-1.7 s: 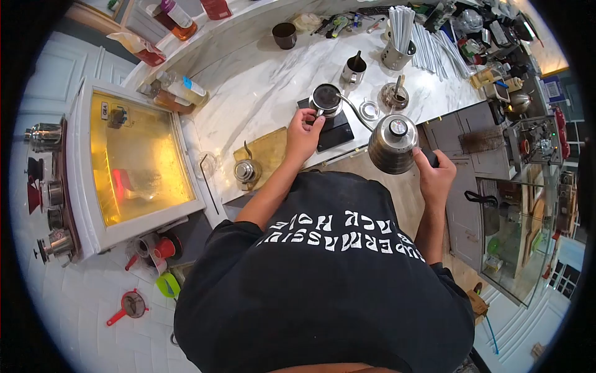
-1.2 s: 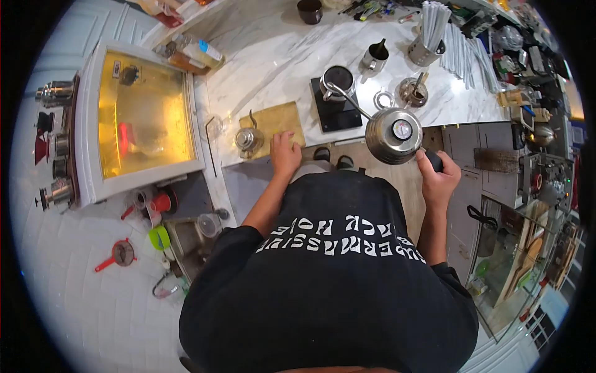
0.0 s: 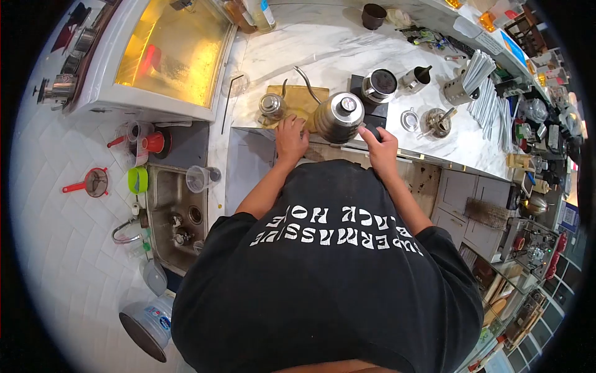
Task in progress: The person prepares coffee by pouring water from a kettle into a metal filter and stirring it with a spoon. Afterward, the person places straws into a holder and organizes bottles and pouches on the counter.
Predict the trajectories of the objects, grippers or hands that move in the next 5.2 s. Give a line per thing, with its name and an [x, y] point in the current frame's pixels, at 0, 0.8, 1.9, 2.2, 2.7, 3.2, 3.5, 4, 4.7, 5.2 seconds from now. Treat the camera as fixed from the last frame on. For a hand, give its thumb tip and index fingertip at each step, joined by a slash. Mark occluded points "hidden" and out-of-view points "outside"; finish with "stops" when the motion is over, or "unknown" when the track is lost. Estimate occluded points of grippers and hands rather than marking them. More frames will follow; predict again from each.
large steel gooseneck kettle: [340, 117] [318, 107] [312, 102] [310, 106] stops
left hand: [306, 131]/[303, 121] [302, 130]/[296, 122] [300, 128]/[295, 124] [298, 128]/[293, 126] [301, 130]/[294, 125] [303, 131]/[298, 128] [319, 142]/[314, 141] [363, 134]/[357, 130] [384, 115]/[382, 112] [404, 115]/[400, 111]
right hand: [361, 129]/[366, 142] [330, 117]/[339, 133] [323, 118]/[330, 130] [319, 120]/[326, 133] [319, 121]/[324, 131] [356, 131]/[358, 130] [403, 136]/[403, 135] [414, 125]/[412, 126] [427, 78]/[430, 77] [422, 89]/[424, 86]

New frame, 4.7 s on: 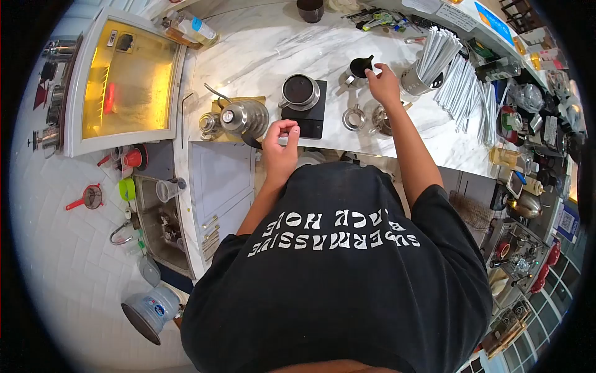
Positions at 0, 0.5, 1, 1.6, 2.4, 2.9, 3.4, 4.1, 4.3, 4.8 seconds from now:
dark spoon: [369, 62] [363, 74] [362, 76] [364, 77] [373, 77] [301, 89] [297, 95] [290, 95] stops
small steel pitcher with dark interior: [359, 72] [354, 84] stops
left hand: [295, 128]/[294, 124] [312, 127]/[309, 123] [347, 125]/[343, 117] [352, 107]/[340, 96] [329, 128]/[325, 119] [276, 111]/[269, 101] [283, 105]/[284, 104] [285, 111]/[290, 108] stops
right hand: [367, 70]/[375, 67] [363, 84]/[368, 78] [361, 73]/[366, 68] [367, 84]/[368, 80] [387, 81]/[389, 83] [318, 98]/[319, 96] [307, 114]/[313, 116] [297, 115]/[303, 118] [295, 114]/[302, 117] [295, 111]/[298, 111]

